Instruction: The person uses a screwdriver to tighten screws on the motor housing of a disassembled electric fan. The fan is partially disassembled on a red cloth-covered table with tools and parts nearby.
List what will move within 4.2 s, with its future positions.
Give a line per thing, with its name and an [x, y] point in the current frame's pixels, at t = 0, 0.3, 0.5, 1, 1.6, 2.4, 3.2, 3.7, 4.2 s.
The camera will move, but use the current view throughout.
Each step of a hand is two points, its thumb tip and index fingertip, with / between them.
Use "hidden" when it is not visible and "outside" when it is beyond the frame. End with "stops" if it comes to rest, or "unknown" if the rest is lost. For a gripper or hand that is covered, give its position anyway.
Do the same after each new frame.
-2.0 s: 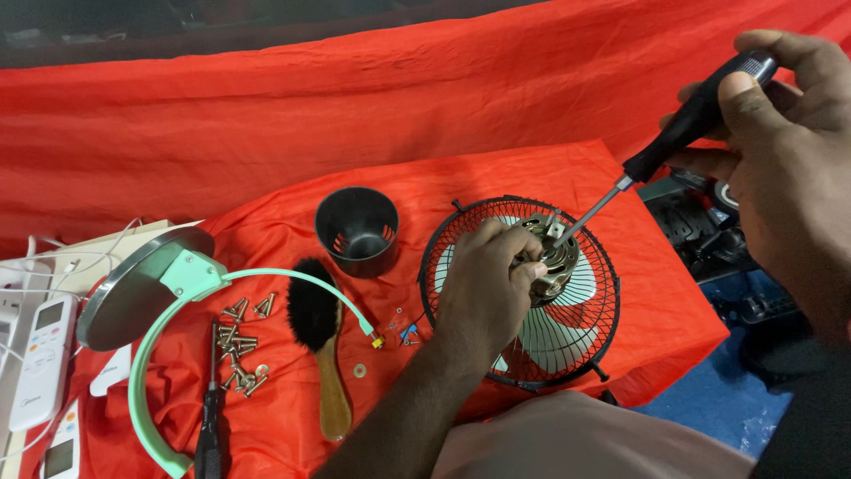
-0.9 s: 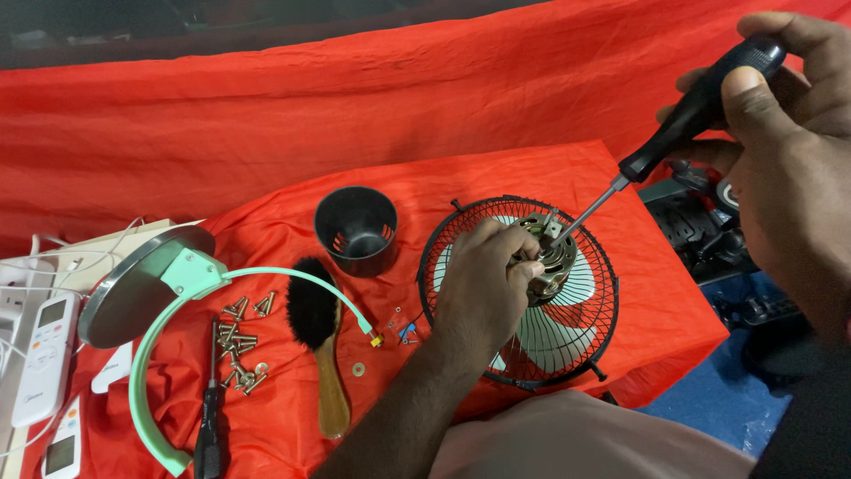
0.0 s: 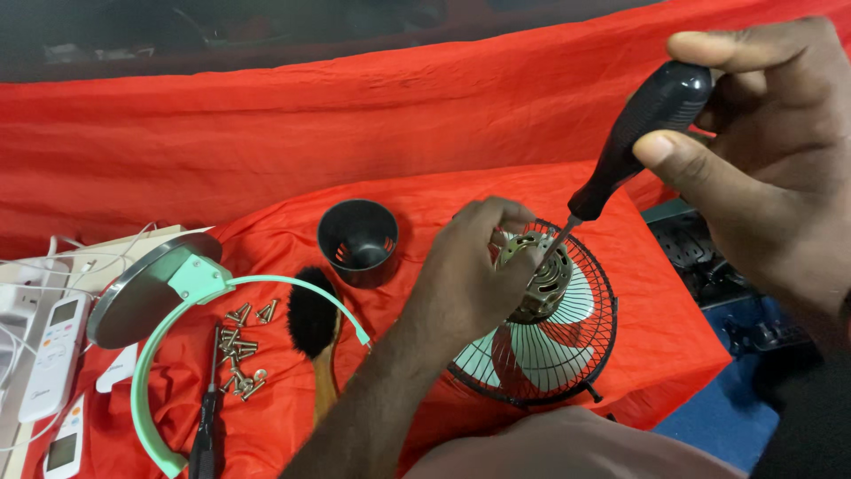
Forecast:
large black-handled screwdriver: [622, 157] [637, 136] [638, 140] [626, 145] [626, 158] [614, 146] [629, 149] [623, 140] [623, 137]
left hand: [545, 252]/[528, 216] [648, 205]/[603, 161] [650, 194]/[613, 158] [626, 202]/[606, 176] [614, 227]/[583, 188] [601, 202]/[601, 184] [615, 208]/[599, 172] [594, 206]/[587, 214] [611, 196]/[601, 181]
right hand: [645, 142]/[688, 60] [627, 153]/[700, 65] [651, 154]/[661, 68] [618, 177]/[613, 116] [594, 215]/[593, 205] [651, 159]/[605, 106] [640, 163]/[634, 112] [650, 161]/[618, 93] [657, 153]/[618, 86]

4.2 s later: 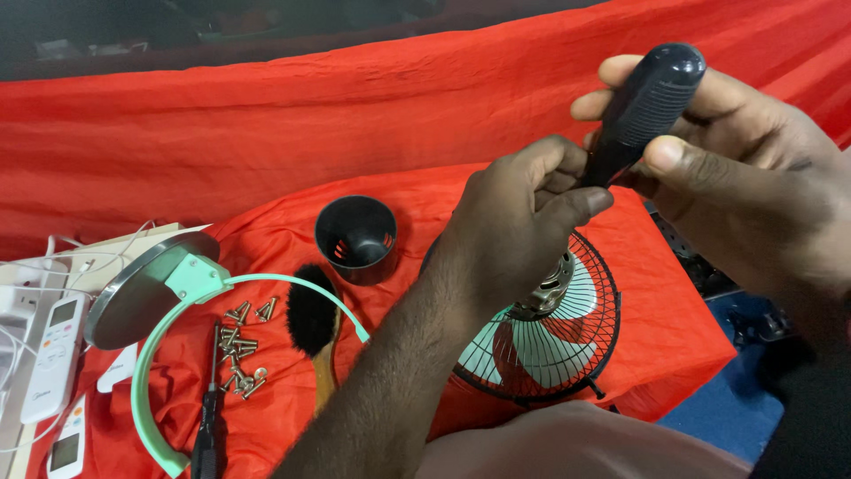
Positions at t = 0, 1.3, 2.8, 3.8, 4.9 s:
large black-handled screwdriver: [624, 133] [618, 135] [612, 138] [608, 141] [619, 152]
left hand: [613, 193]/[602, 178] [601, 195]/[593, 180] [603, 196]/[588, 163] [593, 205]/[589, 181] [534, 276]/[529, 264]
right hand: [658, 149]/[618, 81] [645, 148]/[609, 90] [638, 151]/[616, 92] [618, 153]/[621, 98] [638, 145]/[657, 89]

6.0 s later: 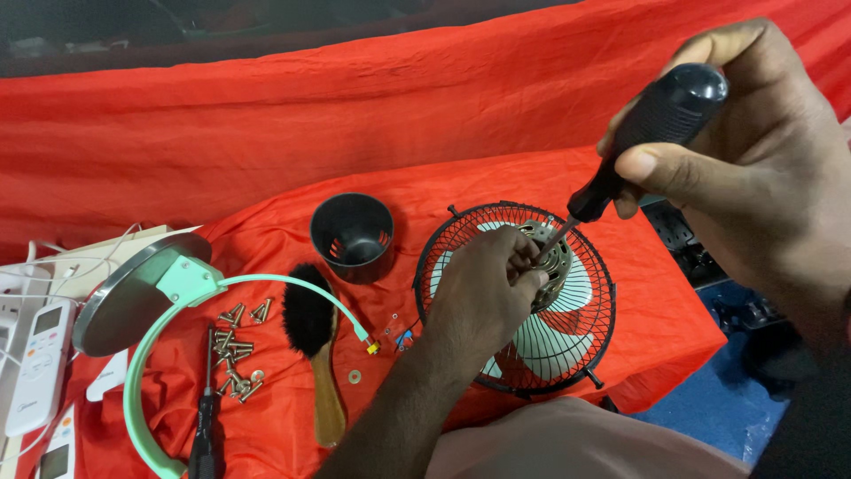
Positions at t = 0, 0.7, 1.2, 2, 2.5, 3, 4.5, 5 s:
large black-handled screwdriver: [628, 154] [631, 150] [628, 145] [633, 136] [637, 146] [649, 137] [619, 122] [620, 127]
left hand: [542, 278]/[527, 270] [551, 264]/[542, 264] [604, 219]/[566, 190] [616, 190]/[604, 174] [625, 203]/[607, 178] [641, 201]/[611, 173] [633, 176]/[601, 156] [620, 186]/[607, 160]
right hand: [631, 151]/[662, 76] [661, 133]/[636, 79] [656, 139]/[668, 87] [657, 146]/[642, 80] [637, 162]/[650, 91] [646, 154]/[660, 97] [633, 133]/[626, 80] [654, 127]/[617, 73]

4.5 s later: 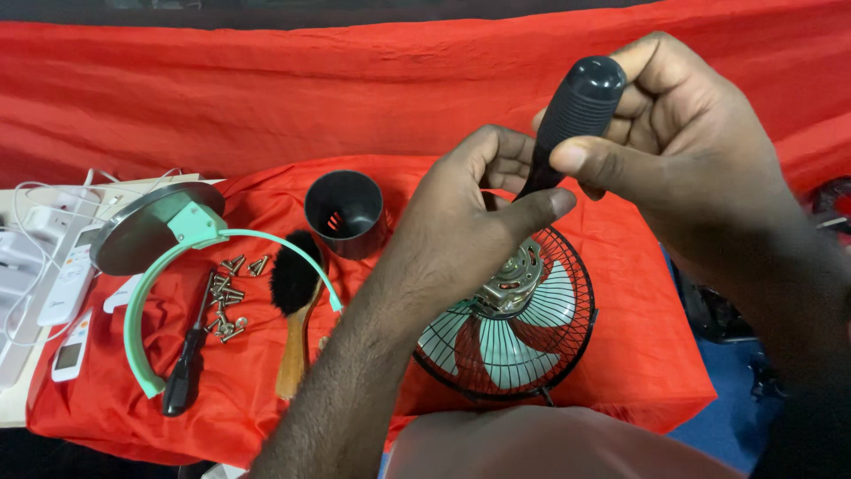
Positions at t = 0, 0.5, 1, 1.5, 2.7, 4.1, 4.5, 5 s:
large black-handled screwdriver: [560, 138] [557, 143] [544, 153] [547, 157] [548, 174] [559, 175] stops
left hand: [565, 195]/[548, 170] [548, 203]/[553, 175] [526, 211]/[541, 196] [517, 212]/[535, 199] [528, 227]/[531, 189] [540, 230]/[539, 196] [539, 228]/[540, 204] [552, 230]/[538, 182]
right hand: [564, 151]/[573, 95] [578, 148]/[560, 87] [558, 168]/[552, 105] [567, 192]/[558, 117] [555, 205]/[552, 159] [555, 200]/[572, 134] [577, 205]/[561, 141] [566, 202]/[577, 135]

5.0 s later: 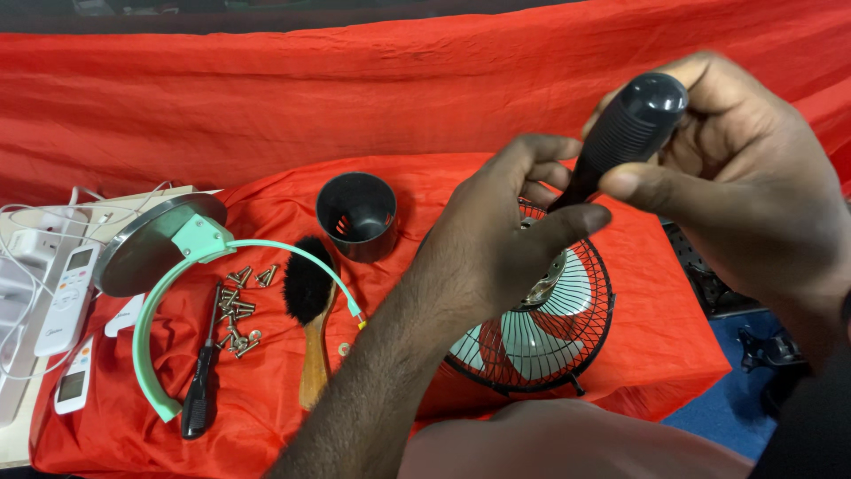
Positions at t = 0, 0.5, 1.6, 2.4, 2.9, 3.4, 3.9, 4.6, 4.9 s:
left hand: [601, 205]/[575, 161] [605, 218]/[574, 173] [580, 207]/[555, 170] [589, 215]/[564, 192] [592, 215]/[568, 190] [588, 219]/[570, 192] [593, 222]/[569, 192] [588, 206]/[579, 186] [589, 216]/[566, 192]
right hand: [619, 175]/[620, 109] [602, 181]/[616, 129] [613, 170]/[599, 118] [594, 180]/[598, 121] [599, 182]/[604, 126] [611, 185]/[593, 128] [587, 192]/[592, 139] [632, 168]/[595, 115] [603, 178]/[606, 143]

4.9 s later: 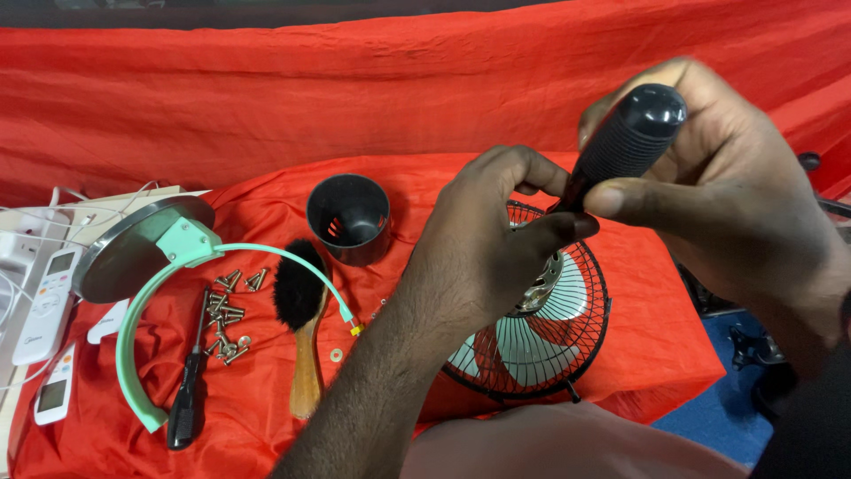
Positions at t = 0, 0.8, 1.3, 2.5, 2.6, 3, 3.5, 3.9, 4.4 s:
large black-handled screwdriver: [608, 161] [595, 170] [600, 176] [612, 184] [616, 183] [606, 182] [595, 185] [596, 173] [601, 176]
left hand: [587, 223]/[563, 197] [576, 230]/[570, 185] [578, 231]/[572, 202] [580, 246]/[561, 213] [584, 241]/[568, 209] [582, 250]/[560, 219] [595, 252]/[560, 217] [583, 239]/[568, 200] [571, 234]/[567, 196]
right hand: [602, 185]/[605, 148] [628, 185]/[604, 127] [612, 203]/[594, 148] [603, 219]/[611, 159] [619, 213]/[606, 147] [614, 207]/[636, 150] [615, 204]/[616, 132] [634, 192]/[598, 127] [643, 192]/[593, 128]

